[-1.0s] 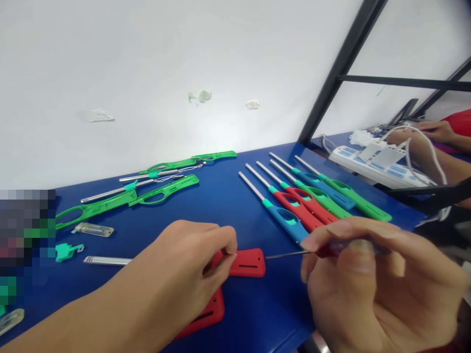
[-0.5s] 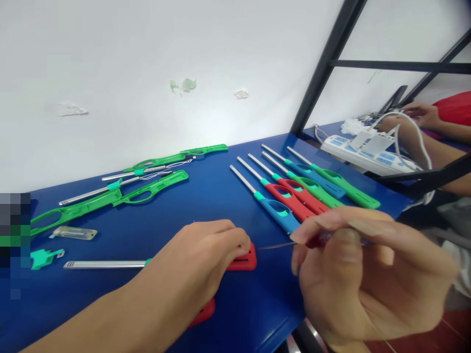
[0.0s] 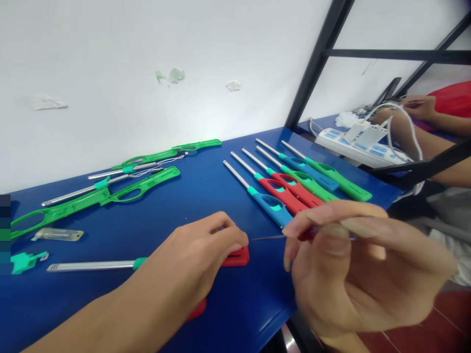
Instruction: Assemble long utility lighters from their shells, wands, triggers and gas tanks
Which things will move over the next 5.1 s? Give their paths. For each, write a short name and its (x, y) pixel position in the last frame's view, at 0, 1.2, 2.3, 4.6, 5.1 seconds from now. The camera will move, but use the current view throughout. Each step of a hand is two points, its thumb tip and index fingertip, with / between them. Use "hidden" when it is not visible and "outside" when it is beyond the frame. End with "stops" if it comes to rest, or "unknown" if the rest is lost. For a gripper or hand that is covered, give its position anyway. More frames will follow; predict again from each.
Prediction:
screwdriver with clear purple handle: (313, 233) (313, 235) (306, 235) (264, 239) (256, 246)
left hand: (217, 247)/(241, 259) (228, 247)/(254, 243) (236, 250)/(243, 250) (236, 257)/(241, 251) (236, 260)/(237, 253)
right hand: (313, 226)/(331, 229) (312, 224)/(331, 249) (304, 227)/(310, 240) (226, 253)/(217, 242) (245, 241)/(262, 204)

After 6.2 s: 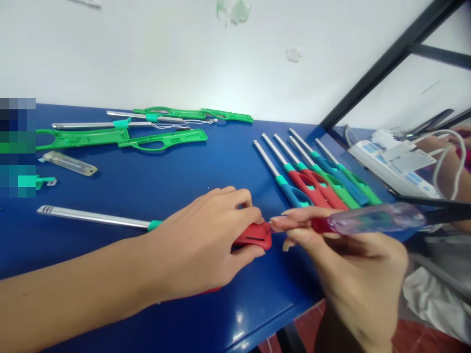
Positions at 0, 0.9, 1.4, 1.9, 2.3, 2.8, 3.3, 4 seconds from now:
screwdriver with clear purple handle: (342, 223) (335, 228) (343, 228) (346, 229) (354, 242) (344, 228) (341, 220) (347, 236)
left hand: (260, 243)/(250, 241) (266, 255)/(258, 247) (265, 252)/(257, 247) (263, 252)/(254, 250) (264, 251)/(254, 249) stops
right hand: (283, 219)/(289, 228) (271, 227)/(288, 239) (275, 228)/(285, 239) (290, 231)/(293, 256) (284, 231)/(292, 241) (282, 228)/(287, 233) (291, 229)/(280, 251) (281, 234)/(288, 238)

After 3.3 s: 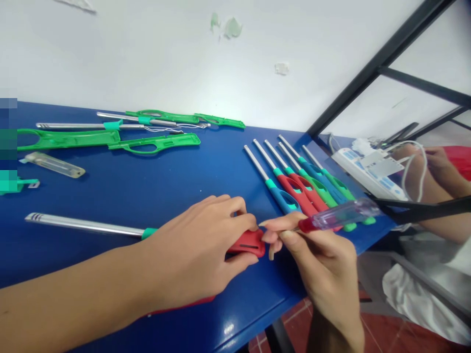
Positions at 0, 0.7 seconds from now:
screwdriver with clear purple handle: (320, 221) (325, 235)
right hand: (277, 231)/(268, 251) (269, 235)/(274, 238)

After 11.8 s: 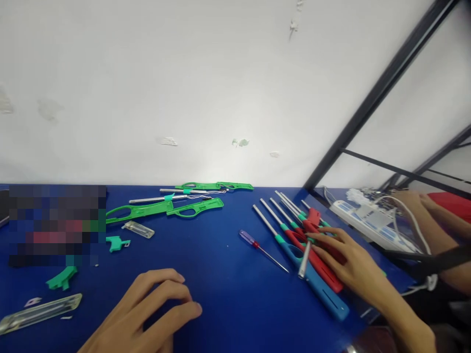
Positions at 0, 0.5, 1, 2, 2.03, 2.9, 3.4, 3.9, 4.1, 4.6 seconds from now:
green lighter shell half: (197, 207) (197, 207) (197, 207) (202, 237) (202, 240) (215, 258) (215, 258) (215, 258) (215, 273) (226, 277)
metal wand with teal collar and wires: (168, 198) (168, 198) (168, 198) (168, 198) (168, 198) (168, 201) (176, 195) (158, 290) (155, 298) (135, 309)
right hand: (316, 245)/(308, 236) (307, 222)/(299, 214) (300, 242)/(292, 235) (211, 239)/(212, 242) (210, 245)/(213, 248) (188, 207)/(185, 196) (214, 185)/(212, 186) (223, 271)/(212, 289) (202, 285)/(200, 280) (224, 290)/(219, 265)

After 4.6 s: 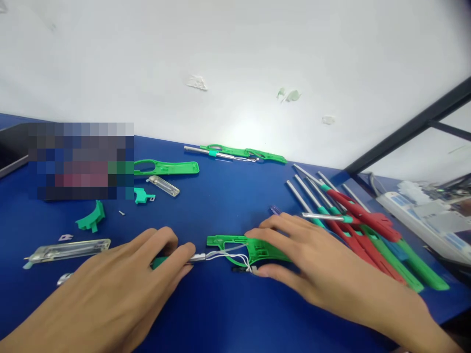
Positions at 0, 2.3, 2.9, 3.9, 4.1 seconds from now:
green lighter shell half: (252, 248) (248, 265) stops
metal wand with teal collar and wires: (160, 262) (161, 275) (159, 269) (136, 276) (147, 273)
left hand: (166, 264)/(188, 252) (162, 274)/(203, 271) (187, 266)/(207, 258) (175, 270)/(150, 313) (178, 269)/(188, 274)
right hand: (255, 265)/(248, 236) (248, 303)/(231, 256) (248, 305)/(231, 252) (249, 299)/(232, 248) (250, 304)/(232, 242)

